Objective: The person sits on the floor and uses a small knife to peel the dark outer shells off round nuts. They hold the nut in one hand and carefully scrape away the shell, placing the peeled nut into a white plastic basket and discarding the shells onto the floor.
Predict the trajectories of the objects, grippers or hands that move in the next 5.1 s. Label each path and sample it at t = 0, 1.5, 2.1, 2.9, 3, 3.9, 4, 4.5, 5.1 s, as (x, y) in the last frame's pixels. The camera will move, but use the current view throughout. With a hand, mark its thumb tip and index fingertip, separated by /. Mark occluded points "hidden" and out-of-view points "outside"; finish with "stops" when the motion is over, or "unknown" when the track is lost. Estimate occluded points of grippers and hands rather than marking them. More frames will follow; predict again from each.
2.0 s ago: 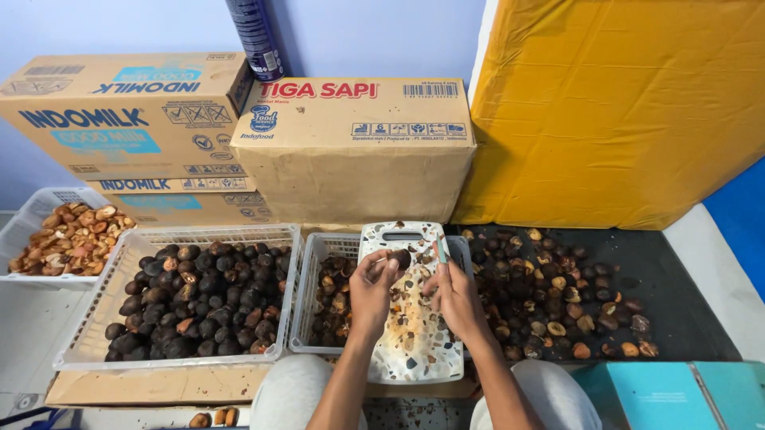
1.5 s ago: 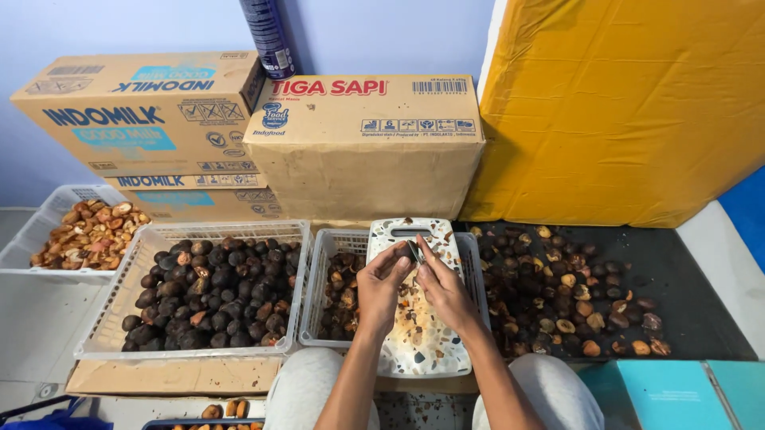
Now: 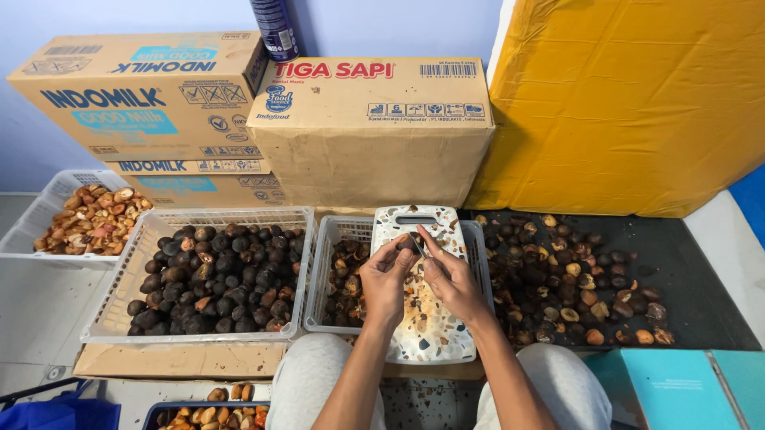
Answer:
small knife with teal handle: (420, 247) (431, 247) (428, 245) (440, 242) (440, 241) (423, 251) (423, 249) (417, 251) (427, 249)
left hand: (411, 249)/(406, 234) (406, 253)/(403, 238) (412, 254)/(403, 237) (423, 259)/(417, 243) (417, 256)/(411, 240) (408, 252)/(401, 226) (415, 259)/(402, 225) (410, 253)/(400, 228) (421, 258)/(412, 241)
right hand: (426, 262)/(418, 230) (433, 259)/(428, 231) (433, 258)/(425, 228) (444, 253)/(435, 232) (442, 255)/(434, 227) (427, 264)/(421, 233) (429, 263)/(424, 234) (423, 266)/(418, 233) (433, 262)/(426, 240)

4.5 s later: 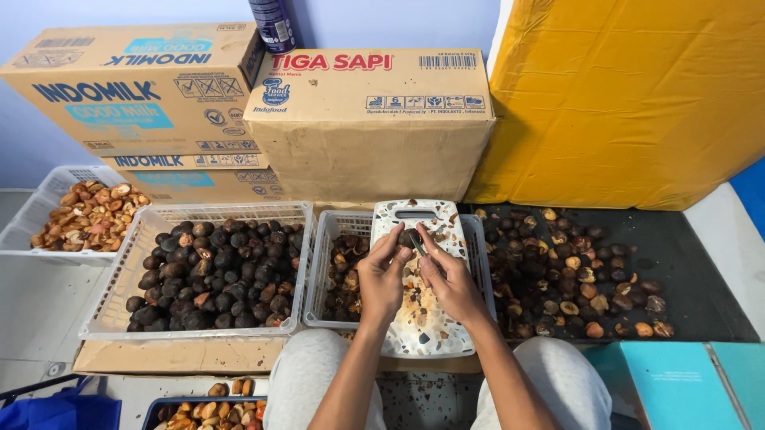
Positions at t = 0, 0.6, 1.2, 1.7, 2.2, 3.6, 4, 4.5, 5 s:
small knife with teal handle: (417, 245) (426, 243) (421, 244) (457, 231) (447, 232) (461, 230) (439, 259) (452, 264) (568, 222)
round dark-shelled nut: (408, 239) (417, 246) (409, 240) (405, 236) (412, 242) (429, 254) hidden hidden hidden
left hand: (409, 247)/(399, 222) (421, 252)/(411, 235) (413, 250)/(401, 235) (400, 243)/(392, 228) (419, 249)/(414, 230) (431, 260)/(420, 274) (288, 258)/(280, 249) unknown
right hand: (423, 260)/(418, 227) (433, 256)/(426, 234) (423, 262)/(418, 239) (439, 252)/(461, 231) (446, 243)/(440, 238) (457, 248)/(453, 226) (436, 272)/(437, 248) (455, 277)/(448, 252) (546, 230)/(540, 237)

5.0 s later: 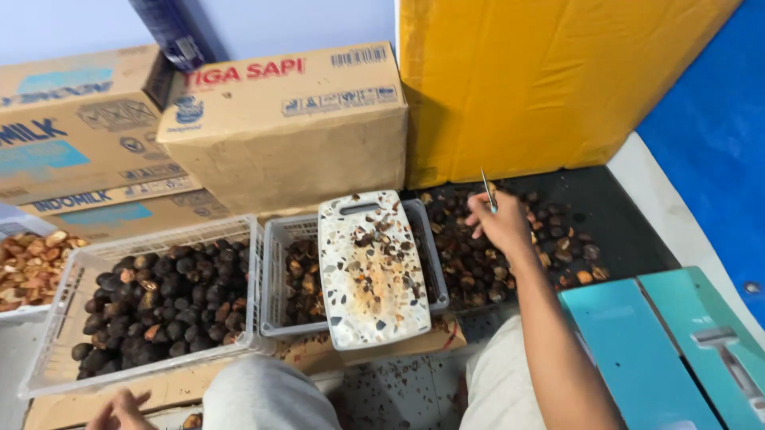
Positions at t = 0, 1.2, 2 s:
small knife with teal handle: (489, 195) (452, 212) (451, 197)
left hand: (112, 374)/(122, 381) (323, 246)/(318, 243) (330, 236)/(324, 234)
right hand: (471, 205)/(468, 213) (452, 222)/(453, 213) (442, 203)/(450, 198)

